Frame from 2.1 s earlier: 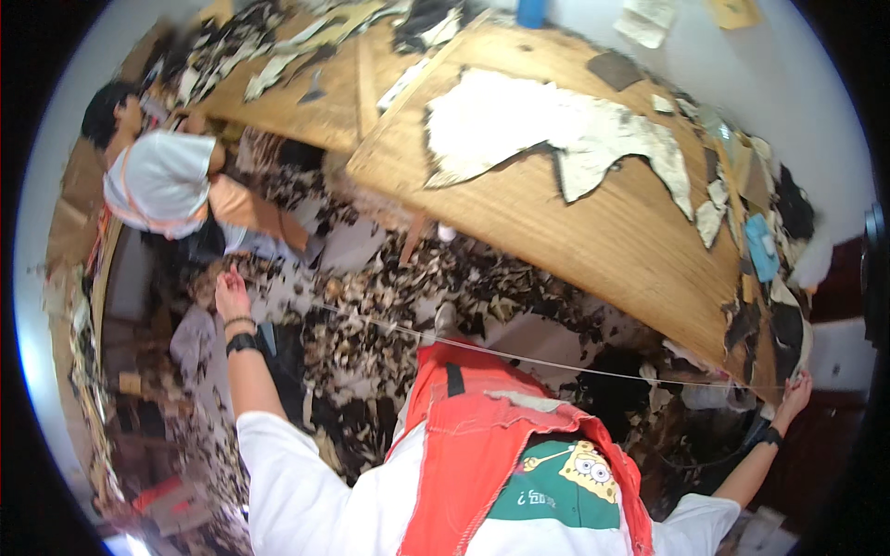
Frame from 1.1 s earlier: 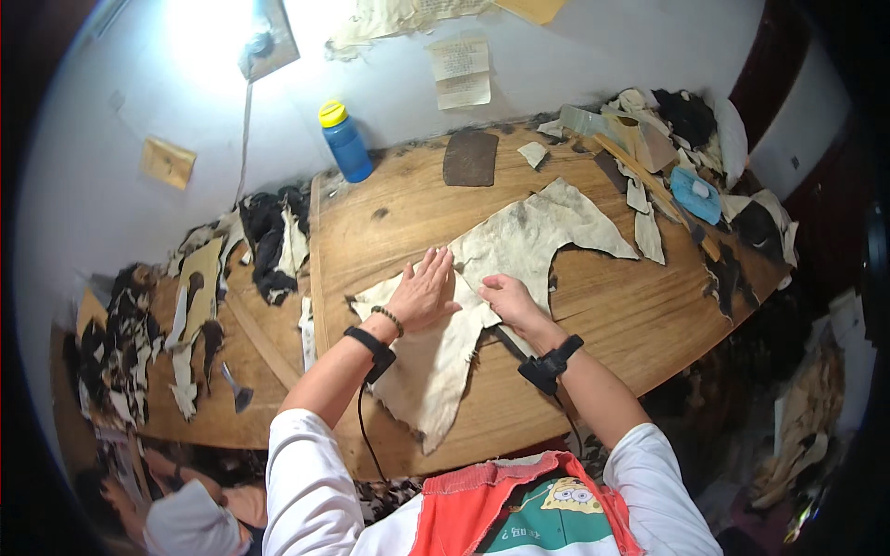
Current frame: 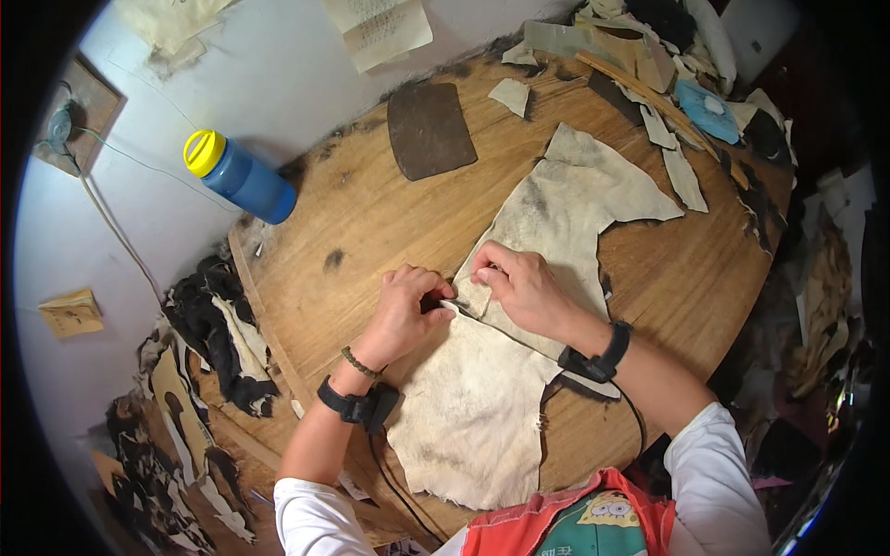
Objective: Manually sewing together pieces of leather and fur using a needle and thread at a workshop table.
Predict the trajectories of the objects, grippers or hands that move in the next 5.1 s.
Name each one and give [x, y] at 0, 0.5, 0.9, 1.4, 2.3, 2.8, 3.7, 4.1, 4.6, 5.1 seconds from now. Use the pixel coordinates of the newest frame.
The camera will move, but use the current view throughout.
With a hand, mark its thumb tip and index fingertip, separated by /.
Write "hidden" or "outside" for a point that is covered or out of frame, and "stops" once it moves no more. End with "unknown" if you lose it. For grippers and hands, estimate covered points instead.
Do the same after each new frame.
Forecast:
long curved cream fur hide piece: [559, 222] [558, 227] [559, 232] [559, 224] [556, 225] [555, 230] [557, 240] stops
needle with white thread: [483, 295] [471, 317] [469, 312] [470, 301] [471, 317] [451, 303] [598, 382] [622, 303] [638, 265] [635, 273]
right hand: [477, 283]/[479, 278] [475, 326]/[488, 301] [473, 324]/[486, 304] [478, 291]/[484, 290] [479, 316]/[483, 287] [467, 327]/[472, 326] [619, 282]/[618, 266] [609, 201]/[615, 214] [497, 300]/[499, 299] [491, 442]/[505, 435]

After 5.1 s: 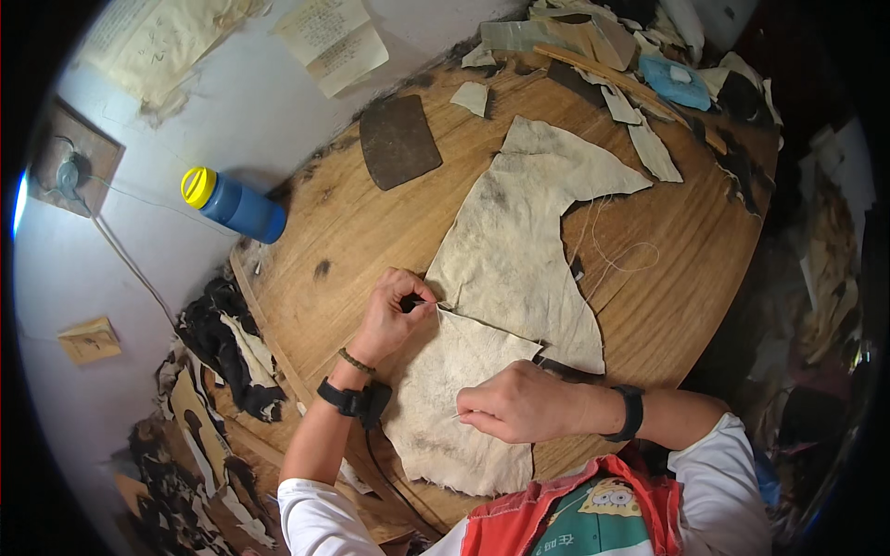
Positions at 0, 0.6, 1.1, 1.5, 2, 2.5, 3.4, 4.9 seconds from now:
squarish cream fur hide piece: [452, 389] [456, 407] [466, 420] [461, 412] [459, 409] [458, 407] [443, 396] [462, 408]
needle with white thread: [601, 250] [602, 255] [608, 254] [604, 253] [604, 255] [600, 260] [603, 253] [655, 335]
left hand: [430, 307]/[426, 302] [433, 294]/[433, 296] [433, 316]/[433, 314] [432, 299]/[426, 293] [436, 306]/[430, 296] [432, 303]/[433, 309] [393, 338]/[377, 315] [489, 333]/[500, 311]
right hand: [467, 423]/[483, 417] [464, 326]/[473, 329] [445, 386]/[459, 387] [458, 356]/[471, 357] [457, 318]/[469, 323] [498, 362]/[517, 360] [497, 342]/[510, 353] [508, 332]/[519, 315]

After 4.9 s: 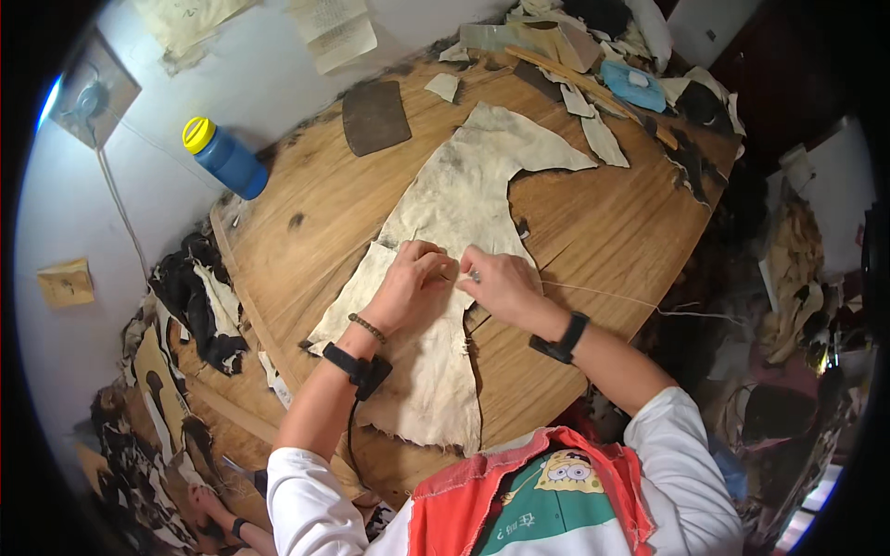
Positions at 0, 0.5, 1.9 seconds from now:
needle with white thread: [598, 291] [581, 290] [457, 280]

